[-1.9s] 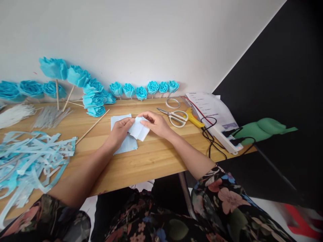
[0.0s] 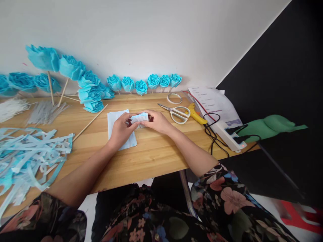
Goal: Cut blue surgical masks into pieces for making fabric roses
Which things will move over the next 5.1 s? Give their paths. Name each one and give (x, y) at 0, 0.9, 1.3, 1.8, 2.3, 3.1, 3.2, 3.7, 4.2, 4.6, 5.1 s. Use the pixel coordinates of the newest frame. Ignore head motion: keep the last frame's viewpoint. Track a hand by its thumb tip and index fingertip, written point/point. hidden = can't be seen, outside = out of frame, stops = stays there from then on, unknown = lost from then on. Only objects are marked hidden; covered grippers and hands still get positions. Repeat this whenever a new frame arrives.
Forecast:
left hand: (139, 122)/(138, 118) (137, 119)/(137, 121) (138, 119)/(135, 122) (137, 118)/(136, 120) (136, 119)/(135, 116) (131, 110)/(135, 109) (137, 116)/(136, 112) (138, 116)/(132, 120) (140, 119)/(137, 121) (139, 119)/(135, 120) (139, 122)/(135, 127)
right hand: (141, 123)/(137, 116) (141, 121)/(135, 111) (142, 121)/(135, 111) (140, 119)/(146, 122) (142, 118)/(139, 114) (139, 121)/(140, 122) (139, 121)/(140, 122) (138, 123)/(140, 122) (138, 121)/(140, 120) (141, 118)/(135, 115) (138, 121)/(138, 118)

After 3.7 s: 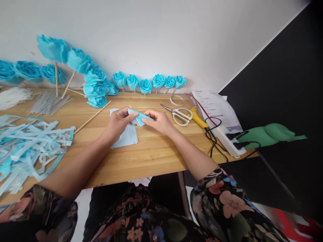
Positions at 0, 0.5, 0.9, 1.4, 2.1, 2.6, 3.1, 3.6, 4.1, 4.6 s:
small blue mask piece: (139, 118) (140, 116) (139, 115) (139, 117) (142, 115) (140, 112) (138, 113) (139, 115) (142, 108) (138, 112)
left hand: (141, 114)/(136, 118) (143, 117)/(140, 119) (142, 116)/(139, 117) (142, 120)/(138, 125) (139, 114)/(137, 124) (145, 118)/(142, 116) (141, 117)/(137, 118) (137, 109)/(133, 116) (136, 110)/(136, 119) (144, 117)/(137, 122)
right hand: (141, 121)/(142, 120) (141, 118)/(142, 118) (145, 116)/(139, 112) (141, 119)/(141, 116) (144, 116)/(143, 113) (144, 117)/(142, 111) (140, 118)/(140, 114) (141, 117)/(142, 117) (145, 111)/(145, 111) (142, 115)/(143, 116)

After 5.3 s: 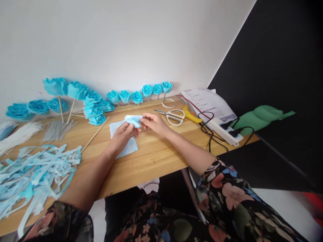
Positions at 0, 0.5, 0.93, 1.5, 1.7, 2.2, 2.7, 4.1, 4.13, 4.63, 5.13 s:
small blue mask piece: (133, 121) (134, 124) (136, 126) (135, 125) (135, 126) (135, 126) (136, 127) (134, 124) (134, 124) (136, 125) (135, 127)
left hand: (134, 124)/(138, 126) (131, 122)/(136, 122) (138, 129)/(135, 122) (137, 125)/(136, 121) (138, 125)/(136, 124) (134, 125)/(132, 124) (131, 127)/(133, 129) (131, 125)/(131, 125) (131, 125)/(131, 125) (130, 122)/(135, 120) (135, 127)/(134, 132)
right hand: (138, 120)/(142, 124) (139, 119)/(142, 123) (139, 118)/(137, 120) (138, 127)/(136, 123) (137, 127)/(136, 122) (140, 122)/(138, 120) (138, 124)/(138, 124) (139, 124)/(136, 122) (139, 123)/(136, 122) (137, 126)/(137, 124) (136, 126)/(139, 127)

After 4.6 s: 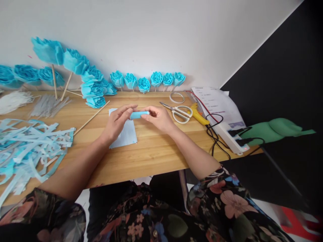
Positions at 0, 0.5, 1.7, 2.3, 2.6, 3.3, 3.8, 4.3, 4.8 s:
left hand: (134, 110)/(138, 109) (137, 117)/(135, 122) (137, 114)/(135, 117) (135, 115)/(134, 115) (134, 116)/(139, 116) (138, 117)/(136, 120) (138, 116)/(136, 120) (141, 118)/(139, 120) (142, 118)/(140, 121)
right hand: (141, 116)/(140, 114) (139, 116)/(142, 118) (141, 115)/(141, 113) (144, 115)/(139, 113) (140, 115)/(141, 119) (140, 117)/(142, 119) (145, 108)/(140, 112) (141, 112)/(147, 119) (140, 113)/(145, 121)

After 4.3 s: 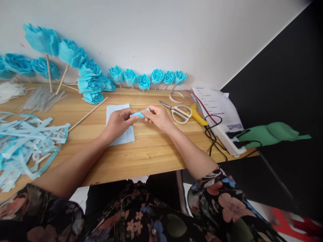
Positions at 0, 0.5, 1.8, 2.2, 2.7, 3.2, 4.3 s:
small blue mask piece: (139, 115) (139, 116) (140, 120) (141, 124) (139, 120) (140, 121) (142, 119)
left hand: (140, 116)/(138, 119) (141, 116)/(139, 119) (144, 118)/(137, 129) (143, 122)/(137, 132) (141, 116)/(137, 127) (141, 119)/(136, 129) (143, 119)/(136, 126)
right hand: (139, 110)/(145, 118) (139, 111)/(144, 119) (140, 115)/(143, 128) (141, 119)/(143, 132) (137, 117)/(142, 127) (140, 116)/(143, 129) (153, 78)/(153, 81)

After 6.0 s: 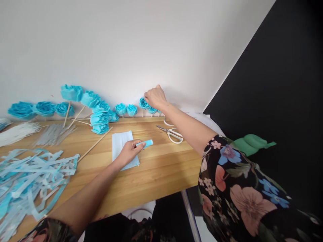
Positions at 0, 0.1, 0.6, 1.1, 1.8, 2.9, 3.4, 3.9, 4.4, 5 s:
small blue mask piece: (145, 144) (146, 144) (145, 144) (154, 143) (141, 121) (142, 121) (142, 130) (137, 145) stops
left hand: (148, 143)/(141, 151) (148, 143)/(140, 150) (148, 143)/(140, 150) (154, 141)/(147, 145) (143, 121)/(140, 120) (143, 120)/(144, 119) (143, 130)/(141, 132) (134, 143)/(128, 148) (134, 145)/(129, 152) (135, 147)/(128, 155)
right hand: (146, 98)/(147, 100) (146, 97)/(147, 99) (144, 97)/(146, 100) (143, 96)/(144, 98) (160, 101)/(158, 102) (151, 112)/(148, 104) (144, 120)/(141, 124) (133, 141)/(140, 147) (153, 121)/(152, 122) (153, 116)/(152, 115)

